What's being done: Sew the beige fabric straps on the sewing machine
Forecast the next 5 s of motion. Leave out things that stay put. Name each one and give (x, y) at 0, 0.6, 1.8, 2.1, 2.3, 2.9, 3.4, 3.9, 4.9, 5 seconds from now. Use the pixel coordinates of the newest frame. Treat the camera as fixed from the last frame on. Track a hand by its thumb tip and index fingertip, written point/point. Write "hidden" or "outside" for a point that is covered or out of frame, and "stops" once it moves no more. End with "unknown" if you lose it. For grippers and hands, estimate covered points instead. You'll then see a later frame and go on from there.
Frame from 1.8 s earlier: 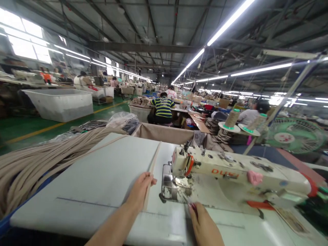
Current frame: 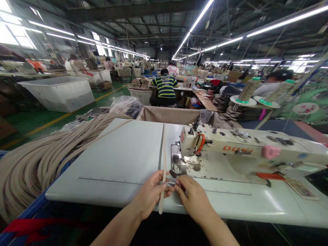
beige fabric strap: (165, 164) (166, 165) (170, 163) (176, 157) (178, 156) (177, 151) (177, 148) (178, 140) (177, 136) (178, 137)
left hand: (170, 183)/(170, 174) (169, 181)/(170, 180) (177, 180)/(177, 180) (191, 219)/(197, 195) (174, 187)/(176, 167) (180, 173)/(175, 155) (179, 175)/(180, 160) (179, 169)/(181, 159) stops
right hand: (177, 185)/(178, 188) (179, 181)/(178, 183) (183, 199)/(170, 188) (194, 194)/(181, 183) (200, 193)/(184, 182) (188, 183)/(182, 177) (188, 177)/(182, 168) stops

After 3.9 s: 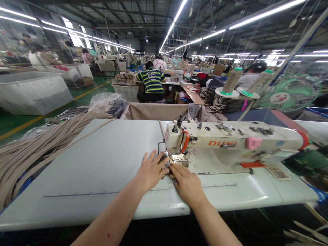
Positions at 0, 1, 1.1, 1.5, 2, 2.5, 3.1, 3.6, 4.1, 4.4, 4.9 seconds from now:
beige fabric strap: (164, 138) (163, 134) (164, 134) (165, 133) (166, 132) (164, 137) (162, 143) (161, 135) (154, 139) (153, 142) (155, 149)
left hand: (166, 168)/(169, 157) (166, 169)/(169, 158) (166, 169)/(169, 158) (163, 170)/(172, 166) (161, 169)/(171, 161) (158, 167)/(171, 160) (164, 156)/(171, 155) (167, 154)/(169, 153) (165, 159)/(167, 160) (166, 162)/(168, 163) (175, 176)/(175, 167)
right hand: (175, 177)/(169, 166) (175, 177)/(169, 168) (175, 177)/(169, 168) (179, 178)/(170, 169) (182, 179)/(173, 173) (182, 178)/(174, 174) (180, 177)/(174, 172) (181, 176)/(174, 173) (180, 177)/(175, 173) (180, 176)/(175, 174) (185, 175)/(180, 172)

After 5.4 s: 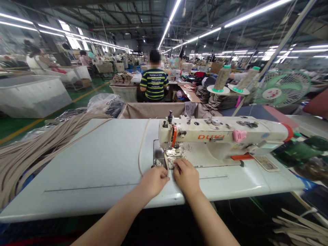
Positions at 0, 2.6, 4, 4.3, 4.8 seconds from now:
beige fabric strap: (140, 157) (159, 209) (152, 209) (149, 215) (148, 218)
left hand: (168, 179)/(167, 177) (108, 236)/(112, 227) (131, 227)/(135, 227) (129, 233)/(139, 221) (126, 241)/(139, 218)
right hand: (179, 168)/(174, 164) (166, 180)/(164, 172) stops

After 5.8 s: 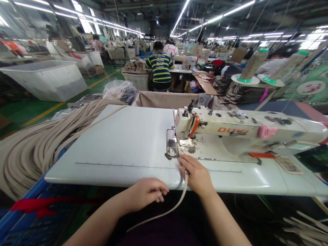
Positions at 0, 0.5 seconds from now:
beige fabric strap: (184, 188) (183, 180)
left hand: (160, 194)/(168, 192) (178, 159)/(184, 155)
right hand: (181, 166)/(178, 159) (192, 171)/(186, 161)

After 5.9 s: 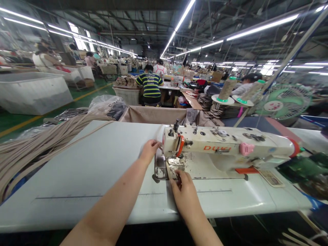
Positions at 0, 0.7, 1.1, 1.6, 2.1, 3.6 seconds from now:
beige fabric strap: (157, 137) (134, 145) (128, 149) (125, 151) (121, 149) hidden
beige fabric strap: (168, 171) (154, 159) (151, 160) (148, 156) (167, 166) (168, 167)
small metal thread snips: (178, 179) (154, 178) (146, 176) (139, 179) hidden hidden
left hand: (160, 142)/(159, 146) (140, 166)/(138, 166) (130, 178)/(130, 176) (124, 183)/(124, 181) (102, 181)/(104, 178) (53, 177)/(65, 168)
right hand: (174, 178)/(175, 170) (153, 172)/(151, 181) (145, 172)/(143, 181) (139, 174)/(139, 185) (172, 188)/(169, 172) (171, 186)/(169, 171)

